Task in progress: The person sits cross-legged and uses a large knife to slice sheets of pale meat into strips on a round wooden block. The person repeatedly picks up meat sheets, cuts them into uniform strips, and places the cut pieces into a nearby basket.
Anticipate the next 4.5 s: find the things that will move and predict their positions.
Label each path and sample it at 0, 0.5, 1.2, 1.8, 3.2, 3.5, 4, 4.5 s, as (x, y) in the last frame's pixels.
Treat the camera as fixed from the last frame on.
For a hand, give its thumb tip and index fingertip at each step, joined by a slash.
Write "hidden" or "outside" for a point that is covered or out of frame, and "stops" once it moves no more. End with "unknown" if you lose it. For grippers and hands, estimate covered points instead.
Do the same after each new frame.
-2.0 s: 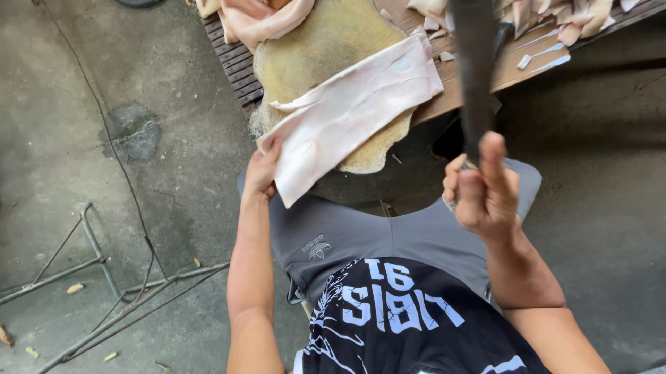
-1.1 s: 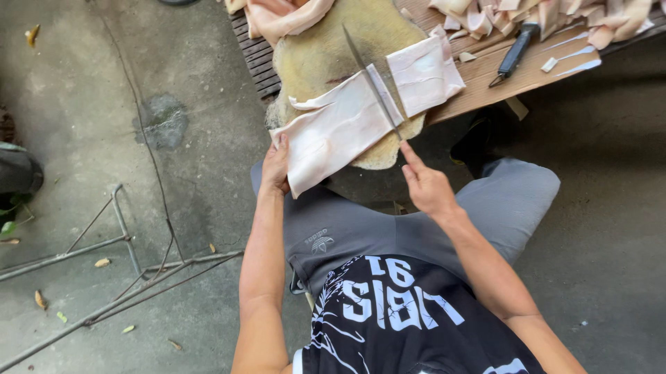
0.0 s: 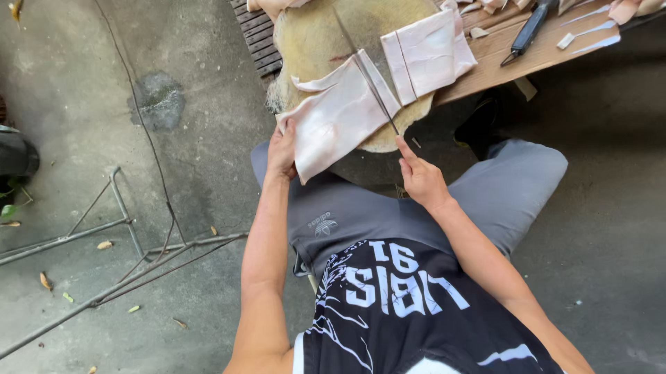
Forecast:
large machete knife: (377, 96) (405, 76) (396, 84) (385, 82) (462, 90) (391, 111) (358, 113) (363, 96)
long pale meat sheet: (338, 117) (343, 108) (341, 119) (317, 132) (391, 16) stops
small pale meat strip: hidden hidden hidden hidden (329, 77) (338, 94) (330, 100) (327, 95)
left hand: (292, 122)/(298, 116) (298, 110)/(304, 103) (309, 112)/(314, 104) (301, 115)/(307, 107) (325, 58)/(325, 18) (319, 91)/(320, 86) (325, 105)/(315, 96) (317, 114)/(310, 106)
right hand: (400, 163)/(399, 136) (419, 169)/(430, 150) (411, 179)/(418, 160) (416, 166)/(417, 136) (446, 182)/(472, 145) (413, 184)/(423, 149) (396, 187)/(393, 157) (401, 195)/(403, 169)

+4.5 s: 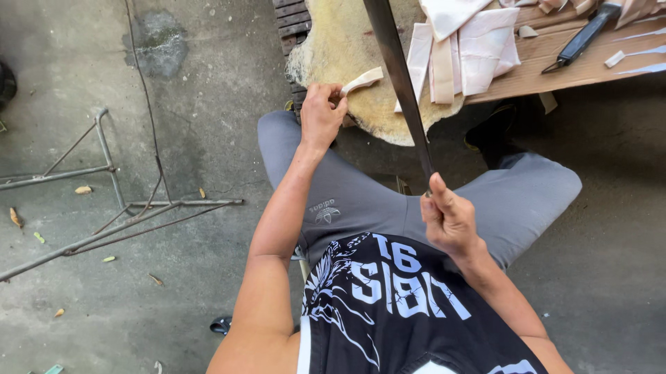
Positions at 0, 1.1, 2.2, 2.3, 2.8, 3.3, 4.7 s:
large machete knife: (404, 88) (514, 128) (436, 86) (417, 102) (391, 85) (386, 90) (415, 69)
long pale meat sheet: (450, 12) outside (356, 88) (356, 103) (363, 89) (354, 93) (373, 92)
small pale meat strip: (362, 80) hidden outside stops
left hand: (345, 99)/(340, 88) outside (330, 115)/(322, 90) (335, 117)/(326, 96) (329, 100)/(330, 87) (329, 100)/(327, 87) (338, 84)/(339, 75)
right hand: (422, 198)/(431, 172) (491, 206)/(518, 177) (458, 174)/(465, 142) (438, 184)/(443, 154) (418, 170)/(421, 137) (406, 160)/(407, 132) (430, 162)/(441, 131)

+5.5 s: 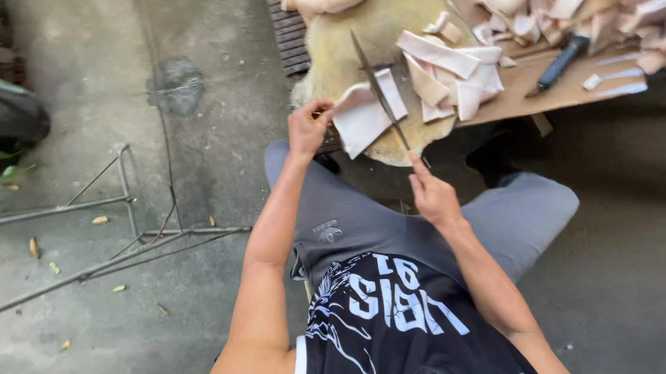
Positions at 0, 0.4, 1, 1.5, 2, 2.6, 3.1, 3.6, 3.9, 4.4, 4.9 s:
large machete knife: (385, 104) (434, 87) (430, 88) (430, 99) (528, 114) (502, 110) (544, 108) (557, 103) (549, 92) (450, 104) (477, 77)
long pale meat sheet: (366, 111) (367, 105) (360, 105) (381, 91) (398, 80) (402, 100) (394, 61) hidden hidden hidden hidden
short pale meat sheet: (479, 83) (479, 83) (479, 83) (479, 83) (479, 83) (479, 83) (479, 83) (479, 83) (482, 57) (347, 152) (387, 102)
left hand: (329, 103)/(328, 97) (334, 100)/(331, 95) (316, 105)/(315, 98) (360, 98)/(353, 77) (417, 100)/(450, 41) (383, 89)/(390, 79) (393, 80)/(395, 56) unknown
right hand: (411, 169)/(411, 143) (431, 188)/(450, 169) (427, 197)/(445, 178) (434, 180)/(454, 143) (500, 191)/(502, 163) (478, 188)/(482, 167) (510, 179)/(513, 155) (524, 171)/(522, 148) (518, 172)/(519, 147) (464, 185)/(463, 159) (477, 150)/(488, 122)

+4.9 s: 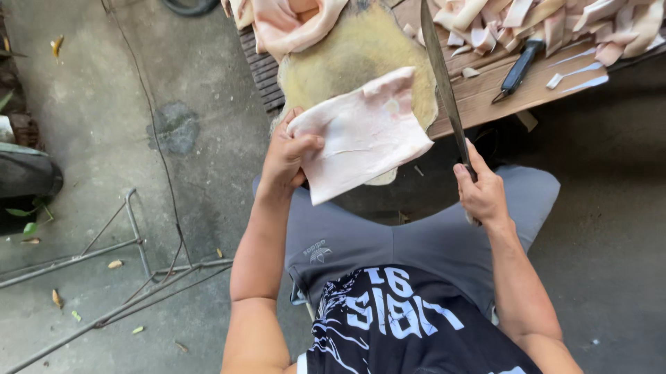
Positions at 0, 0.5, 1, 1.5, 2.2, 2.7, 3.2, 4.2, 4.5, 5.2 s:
large machete knife: (447, 99) (433, 104) (431, 106) (428, 99) (424, 105) (405, 147) (399, 135) (412, 92) (417, 133) (397, 138)
short pale meat sheet: (359, 135) (339, 117) (332, 121) (336, 116) (334, 120) (328, 113) (326, 113) (333, 114) (333, 112) (362, 120)
left hand: (316, 140)/(311, 119) (372, 117)/(366, 84) (369, 86)/(367, 83) (371, 86)/(366, 81) (349, 84)/(343, 68) (380, 131)/(374, 121) (382, 137)/(373, 122) (384, 141)/(376, 128) (374, 135)/(369, 127) (368, 99)/(348, 99)
right hand: (456, 167)/(464, 139) (438, 170)/(446, 144) (435, 170)/(442, 144) (434, 167)/(441, 142) (437, 170)/(443, 144) (450, 209)/(442, 186) (439, 188)/(431, 167) (435, 135)/(427, 119) (449, 187)/(446, 162) (436, 212)/(433, 186)

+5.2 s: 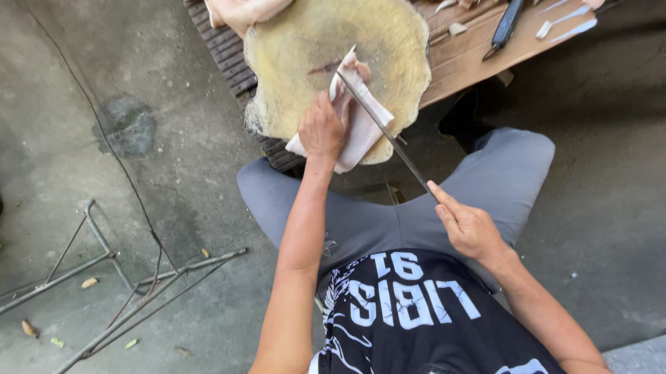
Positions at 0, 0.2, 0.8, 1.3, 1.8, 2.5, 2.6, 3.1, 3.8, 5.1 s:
large machete knife: (389, 136) (393, 138) (386, 120) (373, 87) (382, 71) (434, 87) (436, 81) (436, 84) (440, 82) (505, 59)
short pale meat sheet: (352, 123) (351, 126) (351, 129) (356, 128) (422, 162) (370, 75) (370, 75) (370, 75) (330, 100) (352, 106)
left hand: (351, 96)/(330, 98) (355, 101)/(328, 96) (359, 107)/(334, 102) (356, 109)/(340, 116) (402, 130)/(393, 135) (383, 72)/(391, 60) (394, 85)/(396, 80) outside (307, 118)/(300, 124) (308, 116)/(307, 103)
right hand: (440, 210)/(434, 182) (446, 209)/(438, 183) (435, 177)/(427, 152) (415, 151)/(409, 127) (423, 137)/(419, 114) (459, 129)/(443, 119) (458, 127)/(444, 151) (461, 133)/(434, 126) (446, 135)/(441, 125) (463, 172)/(490, 147)

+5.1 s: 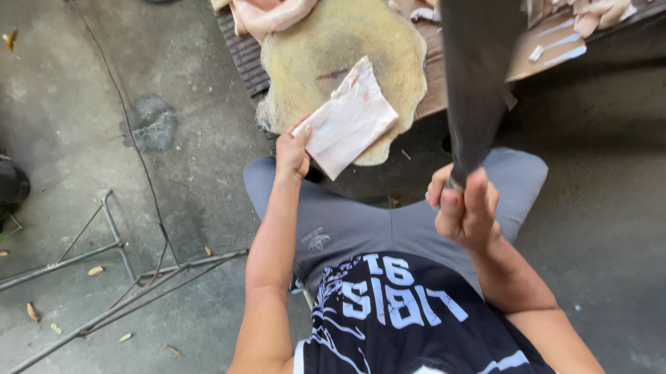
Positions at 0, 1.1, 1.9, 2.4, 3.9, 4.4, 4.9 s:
large machete knife: (477, 88) (363, 107) (364, 107) (370, 103) (364, 112) (479, 122) (496, 114)
short pale meat sheet: (348, 121) (335, 119) (342, 119) (342, 119) (346, 123) (391, 72) (416, 31)
left hand: (310, 129)/(311, 117) (305, 120)/(303, 109) (333, 140)/(335, 139) (336, 146)/(337, 142) (326, 150)/(332, 124) (377, 95)/(415, 76) (410, 68)/(404, 57)
right hand: (440, 186)/(461, 163) (401, 173)/(399, 147) (395, 182)/(396, 151) (396, 175)/(393, 150) (400, 182)/(404, 153) (465, 185)/(470, 162) (475, 180)/(478, 157)

